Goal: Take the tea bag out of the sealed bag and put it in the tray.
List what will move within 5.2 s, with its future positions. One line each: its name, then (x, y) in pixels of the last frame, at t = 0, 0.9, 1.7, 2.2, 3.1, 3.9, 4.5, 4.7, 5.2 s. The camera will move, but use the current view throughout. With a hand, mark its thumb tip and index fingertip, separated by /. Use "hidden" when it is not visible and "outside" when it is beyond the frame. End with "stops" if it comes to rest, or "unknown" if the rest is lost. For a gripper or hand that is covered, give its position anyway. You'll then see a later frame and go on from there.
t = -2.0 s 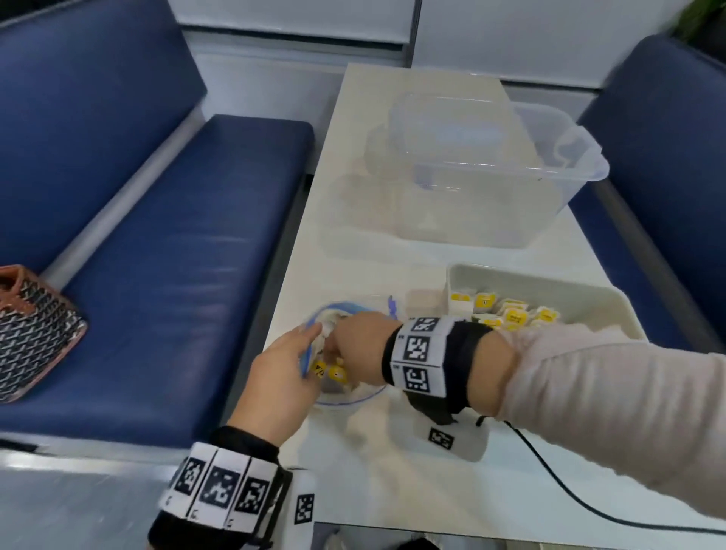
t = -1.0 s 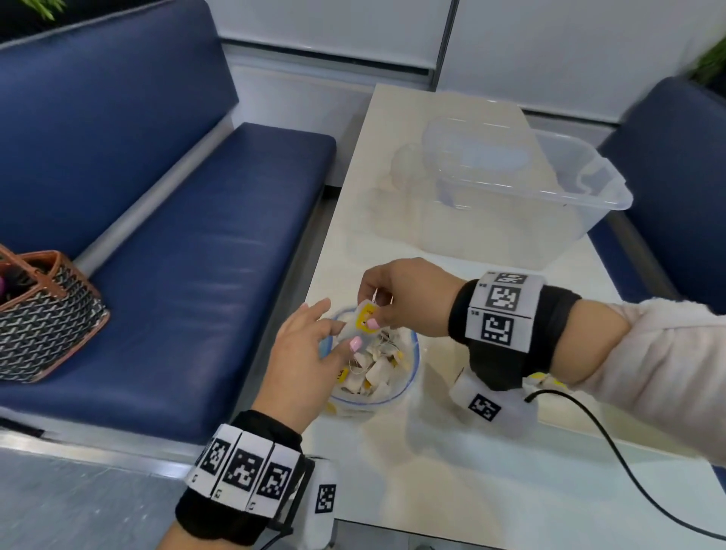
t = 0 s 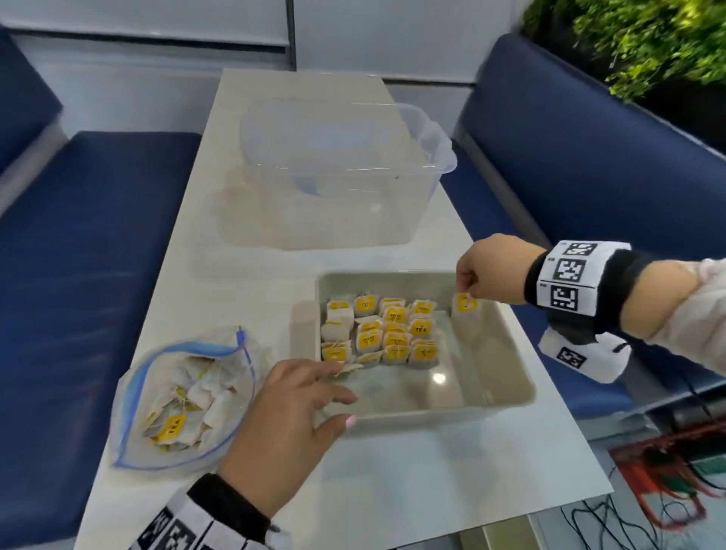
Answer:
tea bag with yellow tag: (466, 305) (452, 294) (437, 309) (436, 308) (447, 306) stops
tea bag with yellow tag: hidden hidden hidden hidden hidden hidden (282, 334) (306, 324) (360, 299)
left hand: (359, 423)/(359, 407) (463, 280)/(466, 266) (446, 288)/(445, 291) (438, 285)/(435, 286) (270, 270)/(278, 260) (206, 384)/(223, 384) (244, 335)/(270, 333) (272, 318)/(292, 316) (357, 296)/(351, 269)
right hand: (468, 283)/(459, 291) (480, 267)/(483, 252) (491, 323)/(495, 309) (491, 322)/(497, 313) (497, 327)/(498, 326) (520, 320)/(521, 290) (292, 319)/(285, 319) (312, 335)/(312, 300) (345, 332)/(360, 293)

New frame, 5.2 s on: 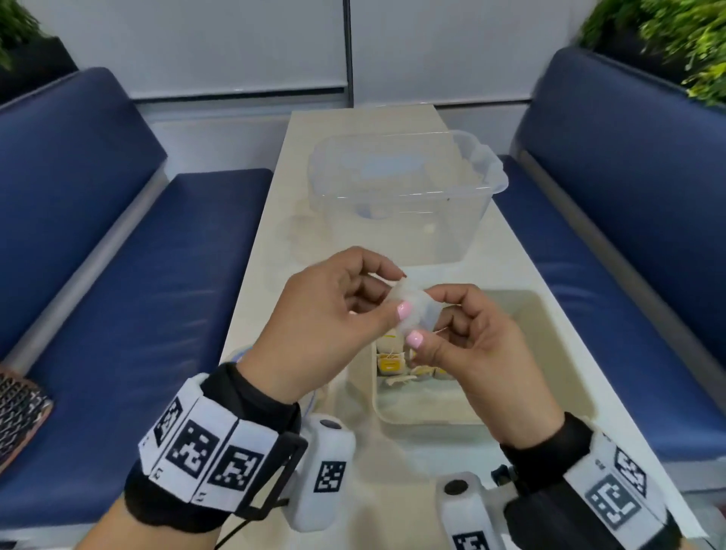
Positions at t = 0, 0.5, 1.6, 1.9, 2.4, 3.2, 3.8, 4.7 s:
clear zip bag with blue seal: (273, 378) (273, 378) hidden hidden hidden (270, 402) (263, 404) (243, 408)
tea bag with yellow tag: (413, 308) (555, 286) hidden hidden (505, 330) stops
left hand: (410, 305)/(405, 282) (555, 271)/(555, 269) unknown
right hand: (400, 337)/(414, 303) outside unknown

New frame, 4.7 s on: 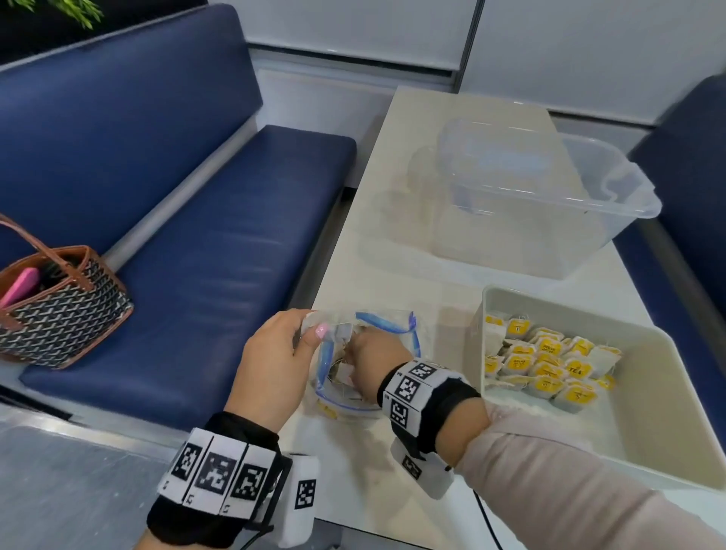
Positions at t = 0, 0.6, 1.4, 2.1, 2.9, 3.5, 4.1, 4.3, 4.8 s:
clear zip bag with blue seal: (358, 365) (382, 347) (382, 347) (382, 347) (382, 347) (382, 347) (382, 347) (382, 347) hidden
tea bag with yellow tag: hidden (378, 339) (665, 346) (620, 371) (620, 406) stops
tea bag with yellow tag: (315, 325) (324, 303) (536, 386) (541, 425) (559, 420) (724, 370) outside outside (664, 391)
left hand: (322, 319)/(326, 318) (320, 296)/(305, 323) (545, 388)/(530, 376) (548, 420)/(530, 420) (554, 426)/(555, 420) (718, 339)/outside outside outside (686, 386)/(690, 379)
right hand: (353, 364)/(351, 354) (381, 326)/(381, 325) (676, 327)/(670, 330) (631, 349)/(640, 358) (629, 347)/(624, 349) (712, 386)/(702, 380) outside outside outside

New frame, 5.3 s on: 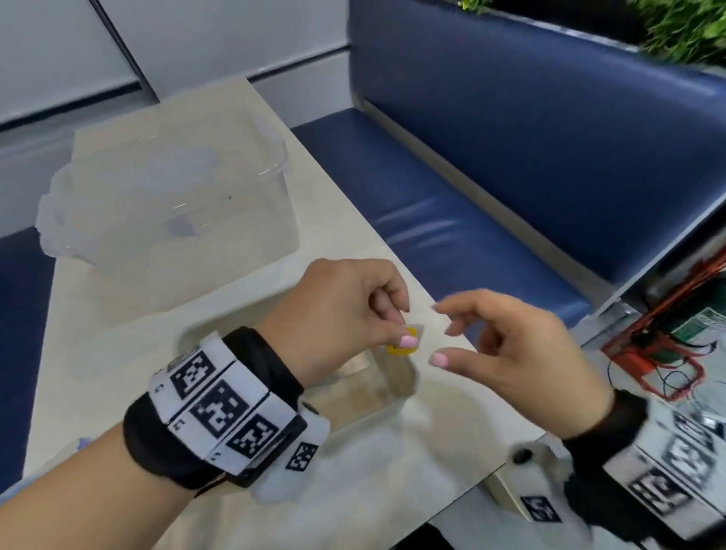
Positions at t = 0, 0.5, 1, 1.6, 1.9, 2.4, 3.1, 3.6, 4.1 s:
tea bag with yellow tag: (354, 364) hidden hidden hidden (348, 320) (350, 322) (349, 323) (346, 324) (340, 317)
tea bag with yellow tag: (404, 340) (450, 328) (492, 333) (488, 349) (488, 356) (484, 356) (480, 357) (446, 329) (360, 302)
left hand: (415, 339)/(406, 316) (348, 346)/(356, 344) (369, 354)/(368, 355) (347, 313)/(345, 308) (329, 299)/(338, 298) (339, 312)/(350, 304) (331, 310)/(340, 301) (324, 306)/(338, 304) (322, 311)/(339, 314)
right hand: (427, 364)/(434, 323) (438, 328)/(454, 337) (487, 335)/(492, 336) (482, 350)/(484, 348) (487, 363)/(487, 361) (480, 362)/(482, 358) (474, 364)/(479, 362) (434, 328)/(443, 328) (353, 278)/(353, 287)

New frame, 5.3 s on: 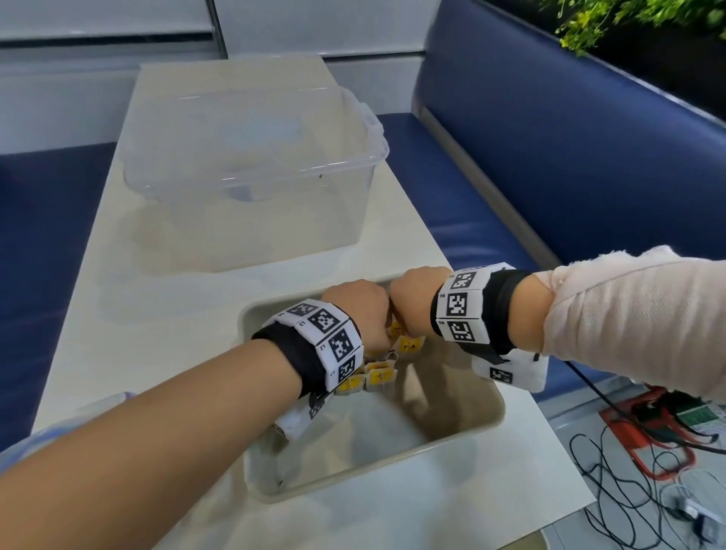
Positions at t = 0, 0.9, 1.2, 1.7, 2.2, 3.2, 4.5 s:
clear zip bag with blue seal: hidden hidden hidden (112, 535) (36, 542) (30, 543) outside
tea bag with yellow tag: (392, 330) hidden hidden (376, 344) stops
left hand: (389, 340)/(376, 330) (420, 324)/(413, 323) (417, 326)/(405, 324) (342, 245)/(333, 242) (38, 496)/(57, 461) (28, 538)/(28, 457) outside
right hand: (406, 315)/(412, 317) (451, 295)/(464, 294) (451, 303)/(463, 301) (450, 316)/(461, 316) (59, 487)/(52, 488) (74, 469)/(52, 452) outside

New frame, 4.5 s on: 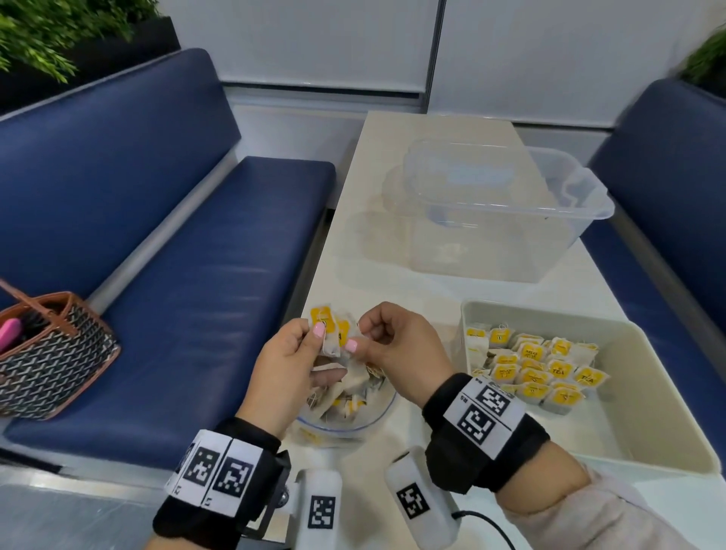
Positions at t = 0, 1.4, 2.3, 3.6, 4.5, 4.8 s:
tea bag with yellow tag: (346, 337) (384, 314) (609, 335) (607, 388) (613, 381) (613, 381)
tea bag with yellow tag: hidden (359, 345) (422, 363) (453, 378) (499, 360) (584, 340)
tea bag with yellow tag: (323, 327) (335, 324) (397, 335) (424, 360) (465, 341) (453, 358)
left hand: (321, 321)/(338, 334) (366, 316)/(360, 327) (440, 348)/(421, 342) (476, 373)/(444, 361) (481, 358)/(475, 348) (462, 356)/(457, 359)
right hand: (341, 340)/(359, 332) (387, 294)/(394, 290) (608, 316)/(599, 318) (600, 361)/(592, 360) (500, 357)/(502, 343) (581, 329)/(587, 325)

